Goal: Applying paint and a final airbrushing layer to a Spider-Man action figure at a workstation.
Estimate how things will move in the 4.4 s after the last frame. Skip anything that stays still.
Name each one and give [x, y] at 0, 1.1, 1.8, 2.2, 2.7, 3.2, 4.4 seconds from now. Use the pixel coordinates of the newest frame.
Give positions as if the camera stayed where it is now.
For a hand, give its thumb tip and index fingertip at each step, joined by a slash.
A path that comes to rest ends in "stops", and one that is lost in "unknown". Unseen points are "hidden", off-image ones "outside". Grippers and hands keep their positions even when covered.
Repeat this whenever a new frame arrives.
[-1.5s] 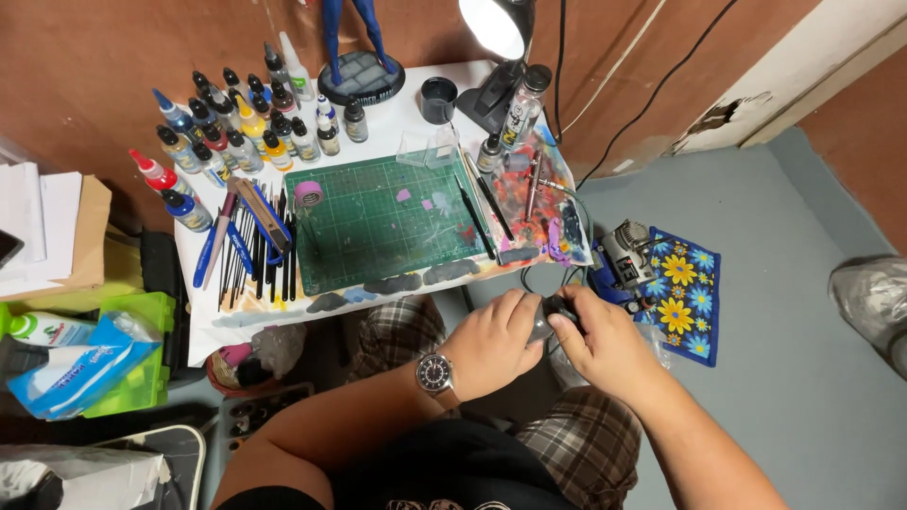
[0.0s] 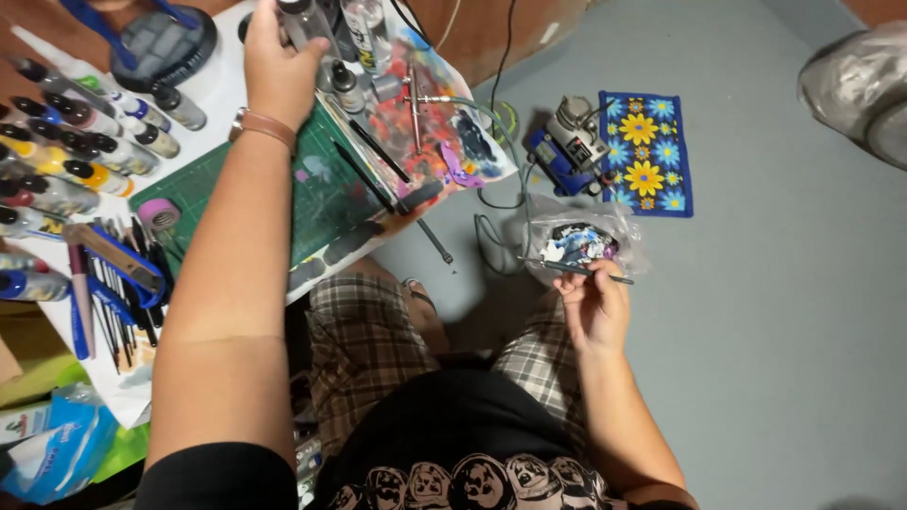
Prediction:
clear plastic bottle with gray cap: [306, 28] [280, 34] stops
thin black paintbrush: [588, 272] [551, 282] [517, 296] [523, 300] [518, 296] stops
left hand: [324, 40]/outside [425, 286]/[425, 292] [426, 313]/[418, 296] [426, 309]/[426, 313] [431, 305]/[432, 311] stops
right hand: [599, 272]/[592, 269] [567, 281]/[558, 274] [519, 300]/[517, 290] stops

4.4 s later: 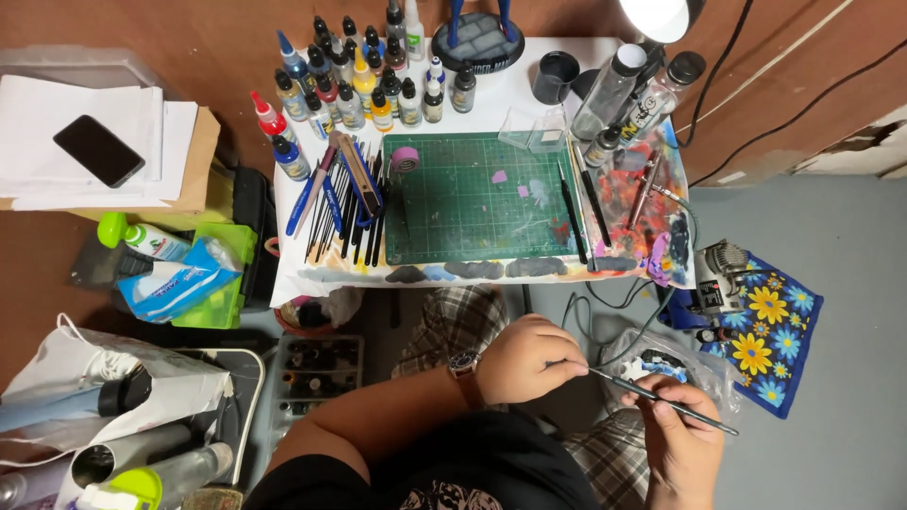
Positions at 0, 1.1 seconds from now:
thin black paintbrush: [666, 402] [638, 386]
left hand: [588, 365]/[583, 370] [533, 268]/[536, 239]
right hand: [656, 406]/[660, 396] [641, 382]/[637, 380]

